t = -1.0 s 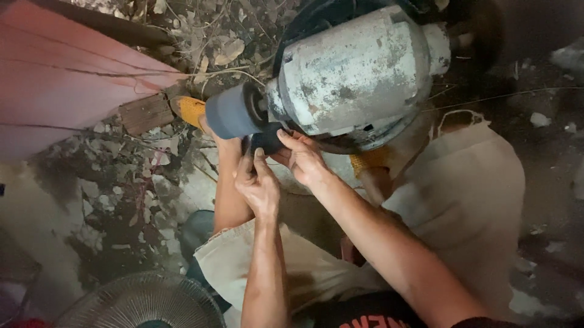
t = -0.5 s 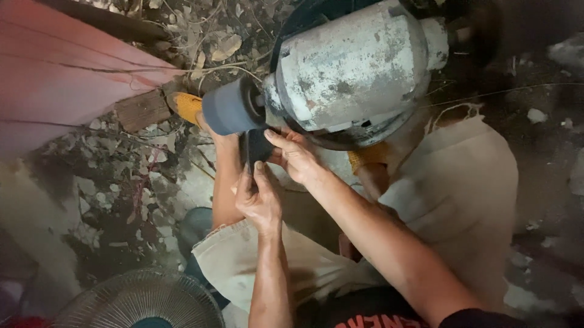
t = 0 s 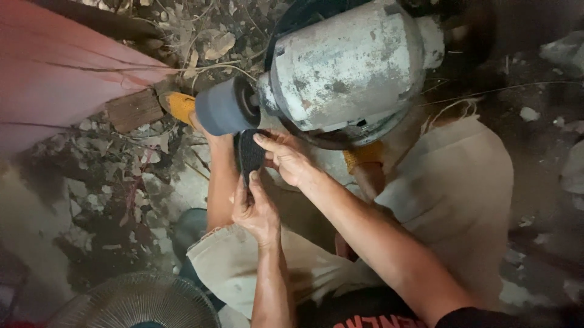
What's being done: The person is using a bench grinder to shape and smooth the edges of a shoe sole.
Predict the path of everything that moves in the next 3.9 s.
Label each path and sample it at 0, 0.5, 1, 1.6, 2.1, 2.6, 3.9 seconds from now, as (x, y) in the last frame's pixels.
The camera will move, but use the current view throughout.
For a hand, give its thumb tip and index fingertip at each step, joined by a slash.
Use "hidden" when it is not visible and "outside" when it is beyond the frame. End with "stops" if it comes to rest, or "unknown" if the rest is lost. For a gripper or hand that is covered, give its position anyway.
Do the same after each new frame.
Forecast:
dark pointed shoe sole piece: (250, 153) (247, 155) (255, 136) (250, 140) (253, 169) (263, 146) (264, 149)
left hand: (253, 177)/(248, 171) (249, 177)/(247, 173) (242, 141)/(249, 144) (239, 152)/(248, 163) (245, 168)/(239, 164) (249, 137)/(252, 135) (248, 140)/(248, 135)
right hand: (252, 136)/(255, 135) (248, 138)/(249, 136) (269, 134)/(272, 136) (263, 133)/(265, 134) (247, 153)/(248, 146) (262, 122)/(265, 121) (267, 125)/(266, 125)

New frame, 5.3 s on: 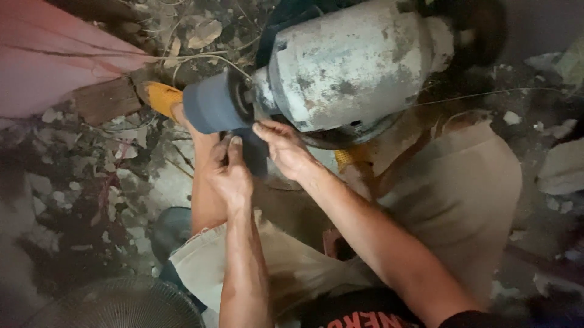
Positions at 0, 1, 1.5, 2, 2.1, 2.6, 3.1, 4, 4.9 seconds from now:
dark pointed shoe sole piece: (253, 150) (231, 177) (263, 129) (249, 136) (241, 142) (178, 264) (202, 257) outside outside
dark pointed shoe sole piece: hidden hidden (269, 163) (269, 163) (269, 163) (274, 157) (291, 151) hidden outside
left hand: (237, 139)/(237, 136) (218, 188)/(214, 190) (246, 132)/(254, 139) (237, 146)/(244, 152) (229, 155)/(233, 154) (174, 286)/(180, 291) (188, 235)/(200, 238) outside outside
right hand: (257, 124)/(255, 120) (248, 175)/(245, 163) (279, 121)/(284, 126) (265, 120)/(270, 122) (255, 123)/(259, 121) (277, 160)/(284, 156) (292, 161)/(294, 152) (348, 155)/(350, 136) (226, 322)/(223, 290)

